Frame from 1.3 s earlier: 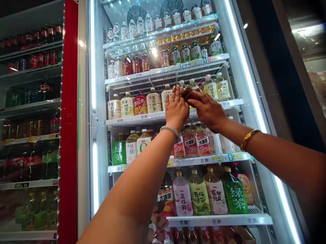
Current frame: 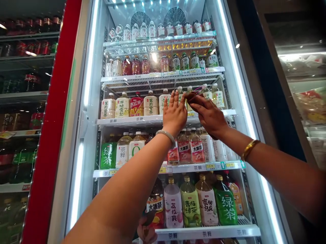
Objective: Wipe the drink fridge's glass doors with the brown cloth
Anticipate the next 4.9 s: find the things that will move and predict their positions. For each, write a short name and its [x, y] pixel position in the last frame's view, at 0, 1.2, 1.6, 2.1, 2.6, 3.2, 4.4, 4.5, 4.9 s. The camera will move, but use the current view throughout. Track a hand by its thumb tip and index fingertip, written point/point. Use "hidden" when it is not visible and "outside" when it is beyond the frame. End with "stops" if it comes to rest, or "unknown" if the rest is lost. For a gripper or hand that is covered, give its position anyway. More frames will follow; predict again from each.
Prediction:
brown cloth: [194, 100] [218, 98] [228, 94] [242, 93] [248, 101] [227, 101] [226, 104] stops
left hand: [184, 108]/[185, 94] [200, 106]/[199, 93] [199, 107]/[198, 93] [199, 107]/[199, 93] [199, 106]/[199, 93] [199, 106]/[199, 93] [199, 110]/[198, 96] [199, 110]/[198, 96] [205, 117]/[207, 103]
right hand: [201, 111]/[192, 103] [218, 110]/[212, 99] [230, 106]/[225, 94] [239, 104]/[236, 92] [246, 112]/[243, 100] [227, 115]/[221, 105] [227, 117]/[223, 107] [226, 117]/[223, 107] [222, 111]/[221, 103]

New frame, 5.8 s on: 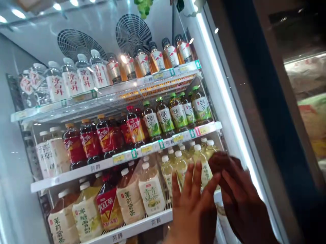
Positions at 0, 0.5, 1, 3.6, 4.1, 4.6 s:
brown cloth: [223, 164] [234, 170] [231, 187] hidden hidden [120, 210]
left hand: [210, 194]/[217, 175] [213, 215]/[208, 191] [196, 215]/[198, 196] [110, 243]/[102, 224] outside/[83, 230] outside/[87, 225]
right hand: [222, 192]/[219, 174] [236, 192]/[226, 179] [225, 207]/[225, 200] unknown

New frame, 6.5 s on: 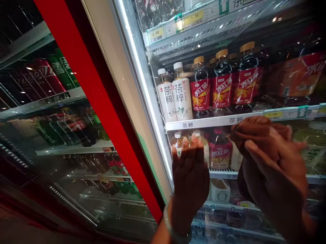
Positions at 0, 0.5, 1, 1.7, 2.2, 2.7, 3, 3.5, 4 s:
brown cloth: hidden [223, 130] [206, 128] [187, 126] [202, 97] [211, 87] [195, 121] [240, 107] [291, 86]
left hand: [202, 164]/[202, 143] [185, 166]/[184, 148] [170, 163]/[165, 146] [166, 138]/[159, 118] [166, 127]/[163, 101] [169, 126]/[165, 101] [171, 126]/[170, 101] [185, 120]/[190, 91] [216, 116]/[231, 80]

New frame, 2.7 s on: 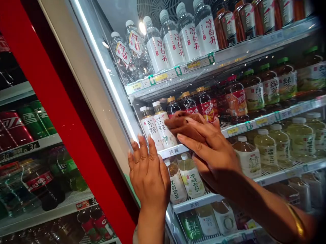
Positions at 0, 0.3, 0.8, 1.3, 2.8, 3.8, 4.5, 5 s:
brown cloth: [183, 123] [178, 150] [207, 133] [231, 116] [276, 66] [278, 82] [321, 75] outside
left hand: [157, 159]/[150, 140] [159, 159]/[154, 139] [170, 151]/[169, 130] [193, 143]/[194, 119] [241, 123]/[243, 96] [262, 113]/[275, 81] [281, 105]/[301, 71] [292, 97]/[306, 64]
right hand: [193, 153]/[174, 146] [192, 166]/[178, 162] [221, 152]/[205, 147] [246, 138]/[229, 131] [284, 102]/[270, 87] [300, 107]/[287, 93] outside outside

